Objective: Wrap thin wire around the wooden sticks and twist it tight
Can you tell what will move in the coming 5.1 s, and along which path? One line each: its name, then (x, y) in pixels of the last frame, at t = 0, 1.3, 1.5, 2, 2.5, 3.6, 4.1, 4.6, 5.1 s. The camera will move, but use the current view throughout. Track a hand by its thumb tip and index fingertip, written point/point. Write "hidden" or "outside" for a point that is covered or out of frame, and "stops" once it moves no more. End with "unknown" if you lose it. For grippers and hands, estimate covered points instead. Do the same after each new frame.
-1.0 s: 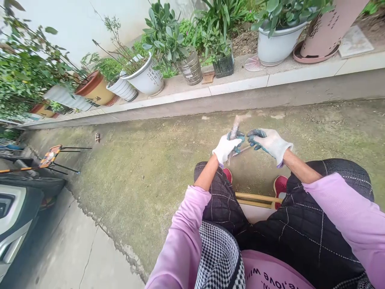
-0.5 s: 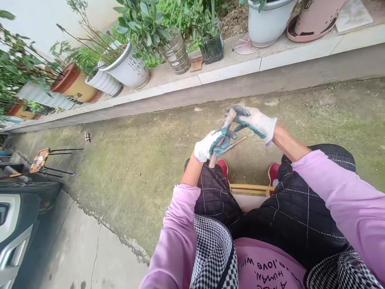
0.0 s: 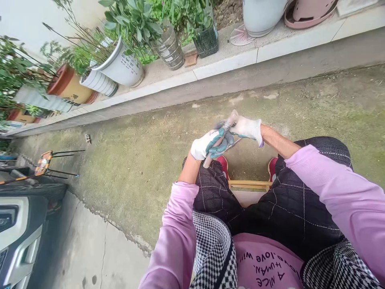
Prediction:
wooden stick with wire coil: (221, 138) (200, 146) (194, 153) (211, 187) (202, 180) (213, 169) (184, 160) (201, 169) (199, 178)
thin metal wire: hidden (224, 145) (226, 152) (248, 190) (252, 199) (255, 166) (240, 152) (234, 167) (232, 166)
left hand: (226, 129)/(233, 142) (207, 140)/(207, 139) (207, 146)/(200, 147) (230, 188)/(220, 178) (221, 187)/(216, 177) (234, 170)/(220, 167) (203, 157)/(196, 154) (221, 166)/(213, 165) (208, 162)/(202, 163)
right hand: (226, 130)/(225, 130) (239, 149)/(240, 151) (248, 161)/(247, 163) (258, 187)/(249, 187) (262, 199)/(247, 200) (278, 162)/(261, 163) (284, 169)/(278, 165) (248, 150)/(241, 149) (261, 181)/(254, 174)

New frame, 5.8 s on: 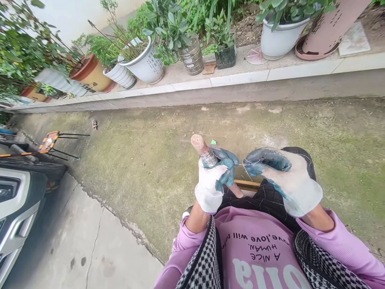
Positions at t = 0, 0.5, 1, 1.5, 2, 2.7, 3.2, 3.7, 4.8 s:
wooden stick with wire coil: (215, 165) (211, 167) (215, 168) (217, 167) (214, 169) (216, 168) (218, 167) (219, 168) (224, 177)
thin metal wire: (243, 165) (245, 163) (245, 160) (241, 161) (238, 159) (239, 151) (243, 163) (238, 155) (238, 159)
left hand: (231, 162)/(221, 165) (230, 164)/(219, 167) (227, 161)/(217, 161) (229, 160)/(220, 163) (231, 160)/(222, 162) (229, 161)/(218, 161) (235, 160)/(231, 154) (235, 158)/(226, 166) (232, 162)/(223, 172)
right hand: (251, 165)/(249, 162) (266, 153)/(270, 170) (265, 142)/(263, 149) (246, 155)/(249, 157) (234, 168)/(239, 160) (241, 158)/(250, 160) (249, 161)/(247, 161) (245, 160)/(242, 163) (242, 159)/(239, 162)

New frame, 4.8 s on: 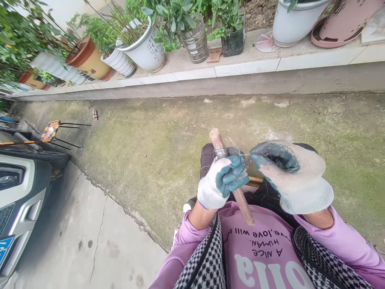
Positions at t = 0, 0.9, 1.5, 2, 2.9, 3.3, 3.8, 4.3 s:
wooden stick with wire coil: (230, 174) (222, 165) (215, 164) (219, 164) (221, 163) (223, 165) (231, 173) (228, 164)
thin metal wire: (245, 155) (245, 157) (247, 157) (251, 154) (246, 151) (244, 149) (240, 144) (242, 142)
left hand: (240, 159)/(228, 168) (247, 163)/(236, 165) (238, 166)/(228, 168) (244, 160)/(238, 157) (244, 157)/(236, 163) (247, 155)/(231, 169) (239, 145)/(237, 163) (248, 145)/(231, 165)
right hand: (250, 156)/(247, 159) (253, 153)/(248, 153) (257, 152)/(262, 150) (267, 145)/(266, 142) (244, 165)/(246, 162) (251, 157)/(251, 159) (245, 155)/(247, 155) (248, 156)/(242, 158)

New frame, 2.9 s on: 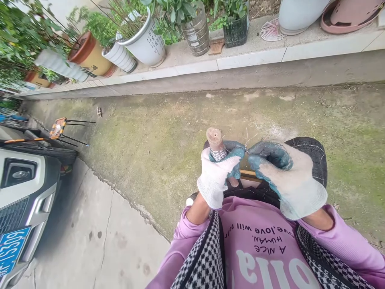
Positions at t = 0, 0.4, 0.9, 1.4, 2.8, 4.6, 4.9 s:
wooden stick with wire coil: (222, 157) (224, 158) (232, 167) (228, 157) (195, 152) (239, 127) (239, 133)
thin metal wire: (247, 144) (245, 142) (241, 137) (243, 135) (248, 141) hidden hidden
left hand: (245, 150)/(237, 157) (248, 148)/(232, 162) (240, 138)/(238, 156) (249, 137)/(232, 158) (208, 145)/(206, 145) (249, 134)/(246, 125) (252, 124)/(241, 118)
right hand: (246, 158)/(247, 155) (252, 150)/(253, 152) (246, 148)/(248, 148) (249, 149)/(243, 151) (291, 143)/(290, 142) unknown

